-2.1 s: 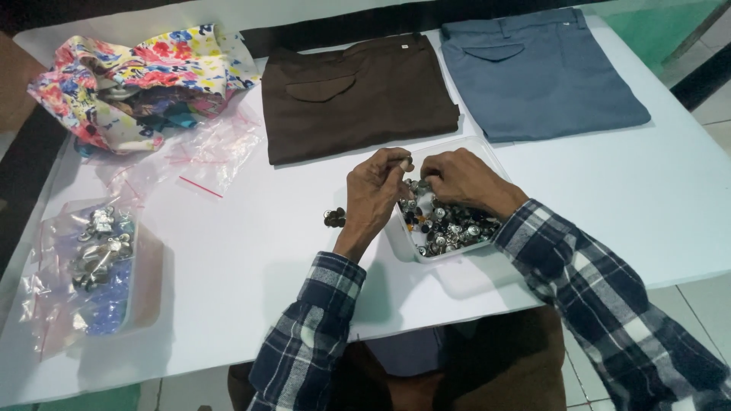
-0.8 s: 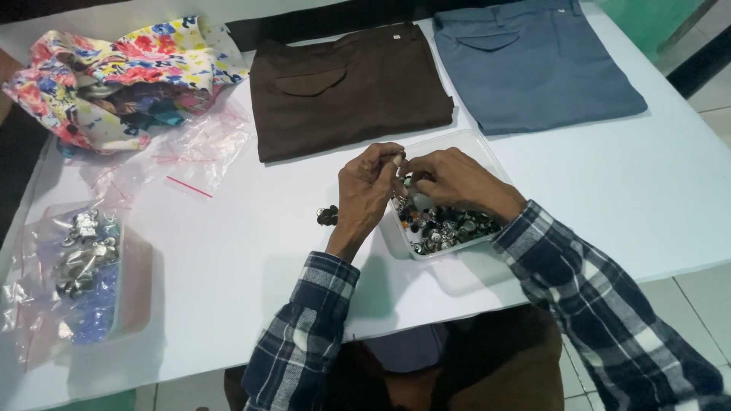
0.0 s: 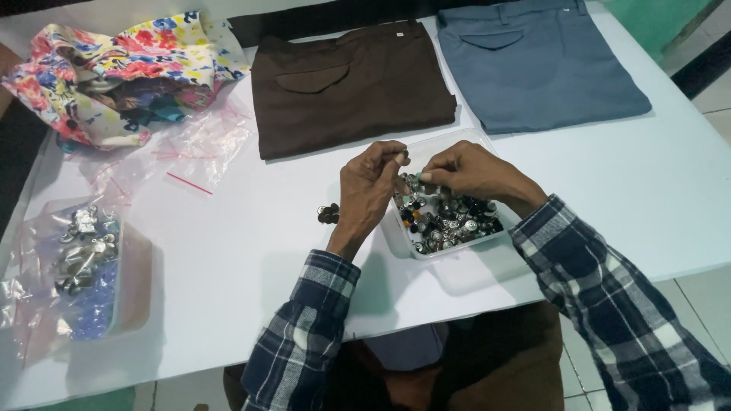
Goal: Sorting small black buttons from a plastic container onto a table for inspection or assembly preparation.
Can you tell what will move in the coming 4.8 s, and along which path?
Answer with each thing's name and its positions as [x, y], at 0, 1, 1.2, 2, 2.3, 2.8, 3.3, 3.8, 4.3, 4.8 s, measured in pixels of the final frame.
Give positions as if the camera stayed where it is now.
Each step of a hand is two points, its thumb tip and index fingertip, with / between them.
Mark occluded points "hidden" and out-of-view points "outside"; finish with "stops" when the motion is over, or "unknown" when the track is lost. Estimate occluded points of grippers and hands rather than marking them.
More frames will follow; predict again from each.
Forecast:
small dark button: [404, 154] [405, 154] [393, 153] [324, 232] [325, 229] stops
small dark button: [424, 177] [410, 159] [397, 160] [336, 232] [337, 227] stops
left hand: [399, 158]/[406, 145] [403, 158]/[409, 145] [386, 159]/[392, 143] [315, 237]/[317, 232] [315, 236]/[315, 228] stops
right hand: [424, 181]/[416, 188] [417, 166]/[406, 154] [402, 165]/[391, 152] [334, 239]/[333, 231] [333, 235]/[333, 226] [331, 234]/[335, 223] [334, 233]/[339, 225] stops

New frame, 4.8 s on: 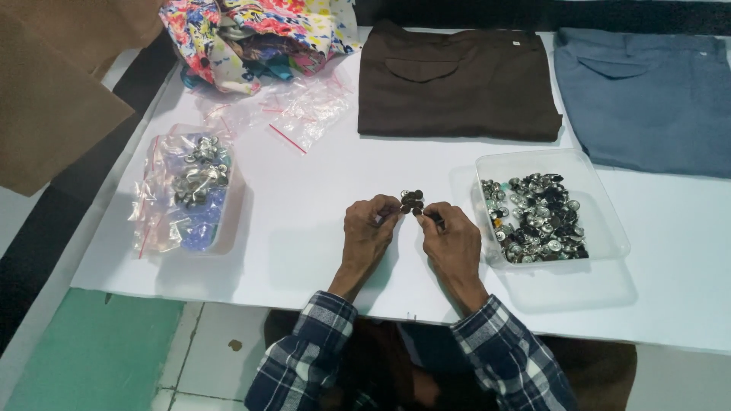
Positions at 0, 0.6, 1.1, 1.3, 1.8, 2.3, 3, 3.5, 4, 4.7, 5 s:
left hand: [396, 214]/[401, 206] [394, 215]/[399, 206] [454, 214]/[462, 207] [522, 218]/[533, 214] [507, 210]/[511, 216] [511, 215]/[512, 220] [511, 217]/[508, 220] [522, 219]/[523, 224] [527, 221]/[534, 228] [533, 200]/[550, 199] [502, 206]/[511, 200]
right hand: [421, 217]/[426, 212] [425, 222]/[425, 215] [507, 220]/[505, 209] [567, 211]/[548, 203] [567, 221]/[557, 218] [562, 216]/[551, 214] [565, 209]/[548, 206] [563, 203]/[547, 195] [572, 201]/[560, 192] [577, 203]/[563, 192] [549, 228]/[538, 221]

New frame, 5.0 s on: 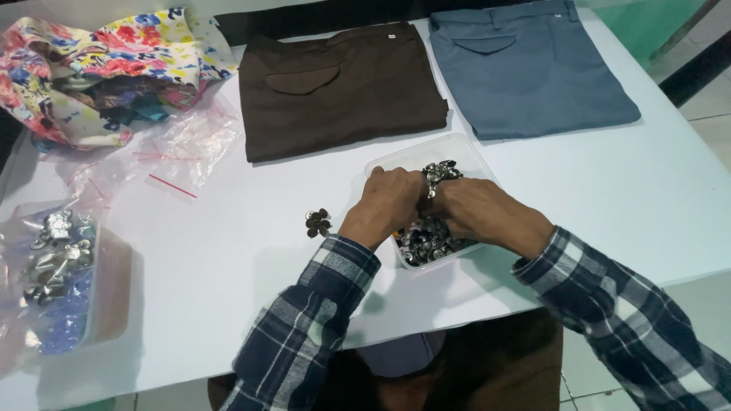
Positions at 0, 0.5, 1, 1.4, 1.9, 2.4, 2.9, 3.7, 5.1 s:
small dark button: hidden hidden hidden hidden hidden hidden [420, 174] [422, 169] [313, 237]
left hand: [404, 206]/[412, 197] [405, 200]/[412, 190] [410, 194]/[417, 179] [404, 192]/[417, 179] [397, 194]/[413, 180] [400, 196]/[412, 181] [407, 187]/[419, 175] [409, 173]/[422, 167] [309, 249]/[301, 237]
right hand: [450, 218]/[441, 213] [437, 221]/[440, 215] [429, 219]/[437, 217] [435, 206]/[426, 206] [453, 195]/[446, 194] [442, 202]/[443, 199] [429, 188]/[419, 188] [428, 179]/[416, 169] [324, 242]/[326, 223]

